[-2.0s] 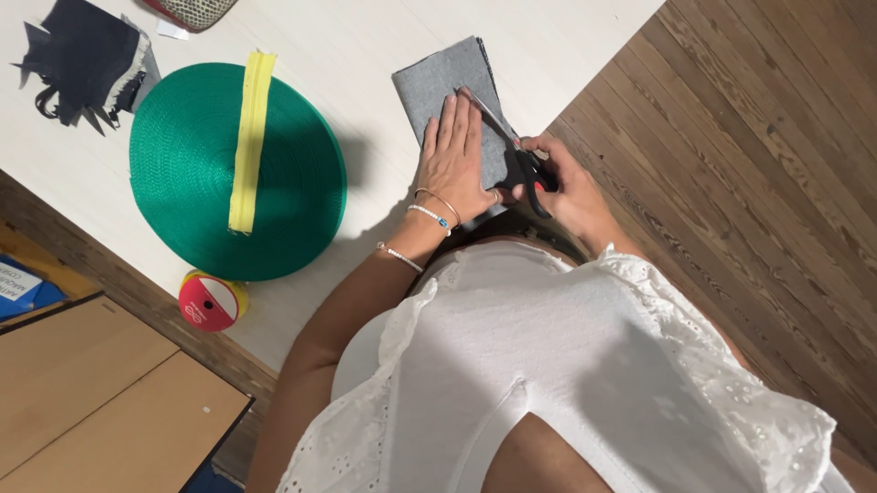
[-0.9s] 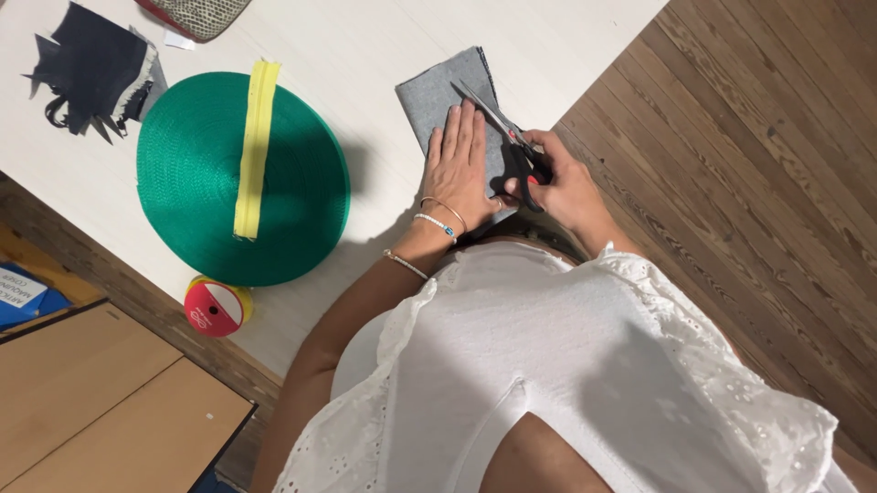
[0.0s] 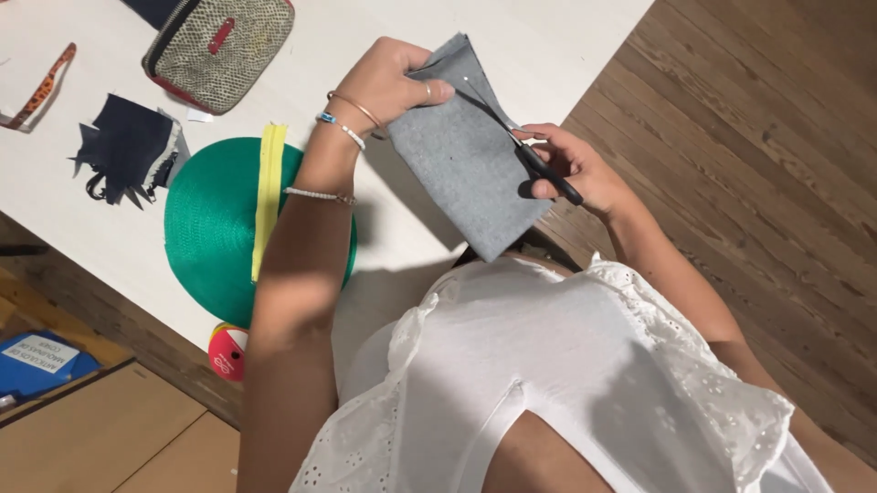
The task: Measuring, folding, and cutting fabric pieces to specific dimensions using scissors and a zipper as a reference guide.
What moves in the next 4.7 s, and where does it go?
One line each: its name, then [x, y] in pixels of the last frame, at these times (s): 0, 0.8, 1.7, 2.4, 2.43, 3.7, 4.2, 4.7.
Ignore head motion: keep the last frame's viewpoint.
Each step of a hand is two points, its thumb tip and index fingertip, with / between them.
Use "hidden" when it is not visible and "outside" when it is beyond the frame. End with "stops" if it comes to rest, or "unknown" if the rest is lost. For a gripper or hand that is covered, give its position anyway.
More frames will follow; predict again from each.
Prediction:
red and black scissors: [518, 141] [514, 123] [501, 115] [486, 104] [484, 101] [454, 83] [473, 39] [520, 10]
gray fabric piece: [466, 151] [456, 133] [447, 129] [444, 130] [442, 130] [423, 129] [424, 133] [368, 120]
left hand: [450, 91]/[405, 88] [456, 76]/[429, 85] [459, 80]/[428, 90] [450, 82]/[457, 69] [450, 82]/[456, 69] [429, 72]/[436, 75] [417, 76]/[422, 80] [240, 52]/[265, 64]
right hand: [533, 191]/[513, 135] [524, 190]/[511, 129] [505, 186]/[498, 125] [480, 168]/[483, 117] [480, 169]/[483, 117] [460, 161]/[459, 93] [461, 119]/[485, 40] [469, 121]/[453, 122]

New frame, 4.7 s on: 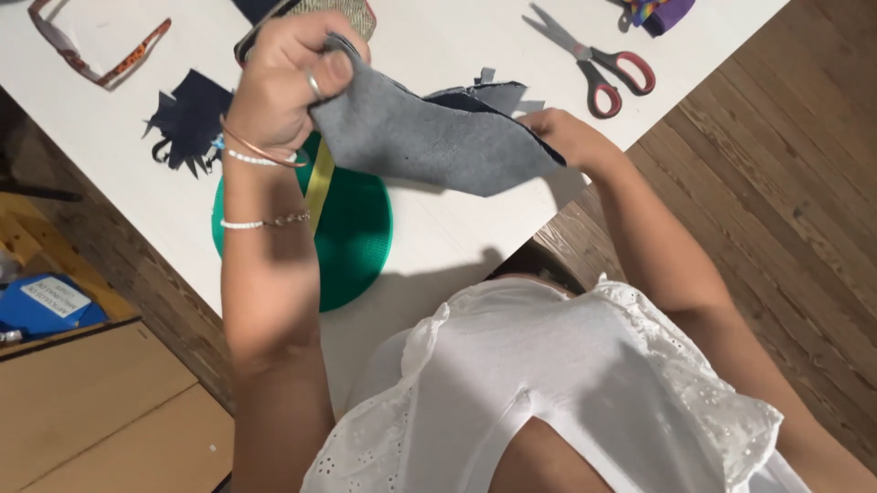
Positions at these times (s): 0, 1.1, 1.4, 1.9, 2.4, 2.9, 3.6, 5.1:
red and black scissors: [584, 55] [584, 55] [584, 55] [584, 55] [584, 55] [584, 55] [584, 55] [578, 124]
gray fabric piece: [432, 134] [442, 118] [444, 187] [440, 188] [479, 139] [467, 139] [474, 153] [474, 153]
gray fabric offcuts: [496, 93] [496, 62] [512, 37] [460, 29] hidden hidden hidden hidden
left hand: [351, 58]/[362, 70] [380, 72]/[385, 71] [353, 146]/[374, 122] [466, 244]/[484, 208] [457, 170]/[461, 145] [394, 148]/[415, 123] [483, 109]/[448, 67] [499, 122]/[470, 90]
right hand: [519, 151]/[503, 149] [500, 108]/[497, 103] [514, 158]/[516, 166] [478, 36]/[471, 33] unknown

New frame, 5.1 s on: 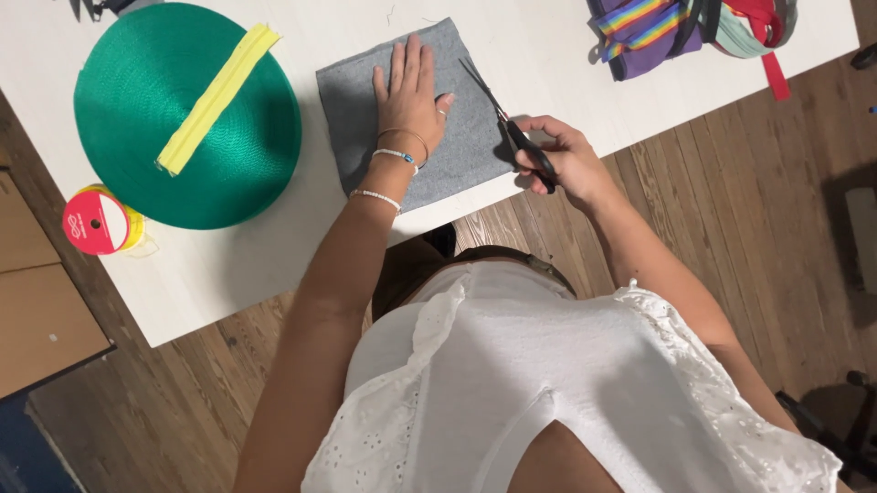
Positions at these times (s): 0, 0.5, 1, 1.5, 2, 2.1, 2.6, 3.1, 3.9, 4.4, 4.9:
red and black scissors: [504, 120] [502, 114] [500, 110] [495, 106] [492, 100] [491, 100] [490, 101] [489, 92] [484, 88] [484, 85] [568, 50]
gray fabric piece: [418, 118] [418, 118] [418, 118] [418, 118] [420, 118] [419, 120] [423, 128] [427, 133] [429, 141] [429, 147] [417, 118]
left hand: [448, 94]/[428, 48] [447, 96]/[425, 47] [446, 98]/[423, 48] [448, 99]/[423, 50] [450, 102]/[426, 53] [450, 103]/[426, 54] [454, 111]/[429, 61] [458, 116]/[434, 66] [462, 128]/[439, 78] [465, 132]/[441, 82] [446, 99]/[427, 51]
right hand: [514, 157]/[513, 135] [511, 157]/[503, 124] [508, 154]/[503, 119] [501, 148]/[499, 118] [495, 143]/[495, 114] [496, 145]/[495, 115] [494, 142]/[493, 111] [491, 135]/[490, 106] [489, 131]/[487, 102] [488, 129]/[488, 101] [583, 97]/[588, 66]

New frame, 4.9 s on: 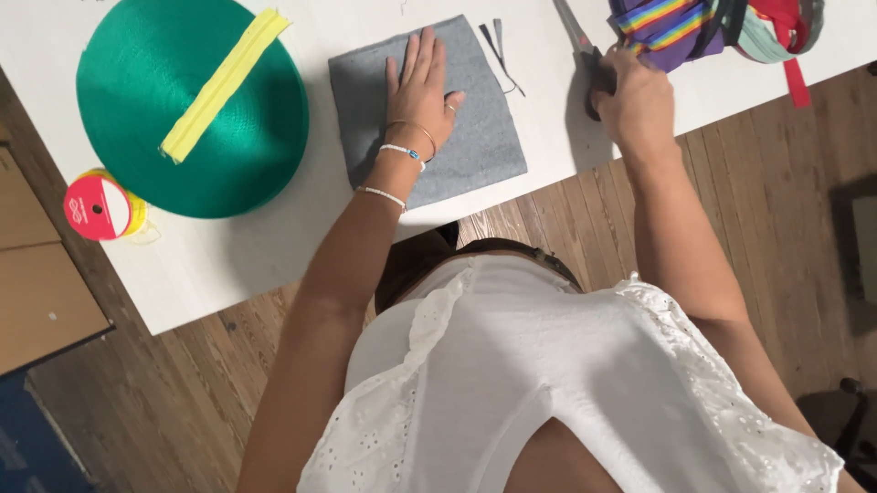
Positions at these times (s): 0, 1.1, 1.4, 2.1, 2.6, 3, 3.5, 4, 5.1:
thin gray fabric strips: [496, 47] [496, 47] [496, 47] [496, 47] [496, 47] [496, 47] outside outside outside
left hand: [458, 95]/[441, 44] [348, 78]/[373, 49] [400, 80]/[394, 39] [397, 26]/[382, 32] [453, 108]/[450, 56] [457, 101]/[448, 47] outside outside outside
right hand: [600, 99]/[607, 67] [424, 207]/[415, 195] [420, 204]/[419, 199] [420, 234]/[406, 198] [429, 236]/[408, 206] [442, 241]/[415, 205] [541, 214]/[537, 201] [573, 220]/[568, 218] [486, 251]/[483, 254]

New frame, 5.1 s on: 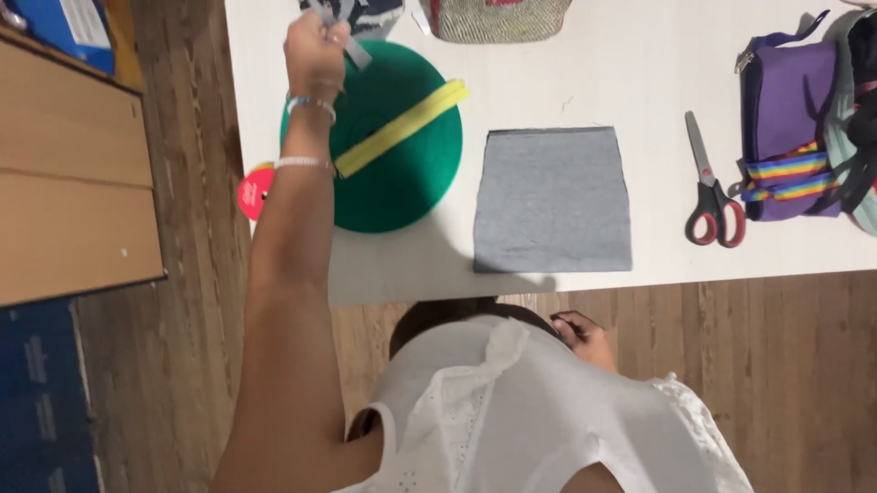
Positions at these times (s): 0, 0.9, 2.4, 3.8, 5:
red and black scissors: [708, 181] [708, 181] [708, 181] [711, 268] [656, 271]
gray fabric piece: [552, 200] [552, 200] [552, 200] [552, 200] [564, 226]
gray fabric offcuts: [345, 37] outside hidden hidden hidden
left hand: [341, 26]/[338, 33] [380, 326]/[390, 330] [509, 353]/[493, 357] [597, 197]/[597, 159] [596, 240]/[595, 199]
right hand: [559, 324]/[554, 325] [578, 351]/[575, 345] [583, 374]/[591, 386] [716, 304]/[712, 273] [654, 313]/[657, 279]

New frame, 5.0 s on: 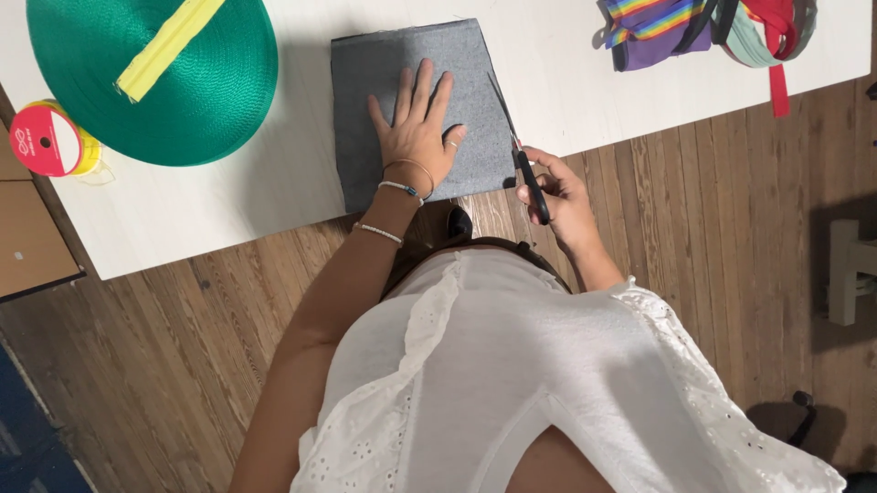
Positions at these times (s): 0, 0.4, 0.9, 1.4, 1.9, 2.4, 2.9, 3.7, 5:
red and black scissors: [518, 145] [518, 147] [525, 166] [520, 159] [519, 163] [518, 160] [517, 161] [516, 149] [510, 144]
gray fabric piece: [421, 115] [424, 123] [426, 128] [425, 129] [428, 137] [430, 139] [430, 143] [432, 147] [434, 153]
left hand: [461, 126]/[448, 76] [465, 137]/[452, 85] [466, 143]/[452, 92] [466, 145]/[452, 94] [471, 157]/[455, 105] [474, 165]/[457, 113] [477, 171]/[459, 121] [475, 178]/[462, 130] [458, 163]/[460, 110]
right hand: [517, 192]/[520, 154] [516, 192]/[520, 153] [523, 214]/[531, 174] [517, 203]/[523, 164] [516, 208]/[525, 171] [513, 210]/[527, 172] [511, 207]/[525, 169] [511, 193]/[521, 157] [505, 187]/[511, 152]

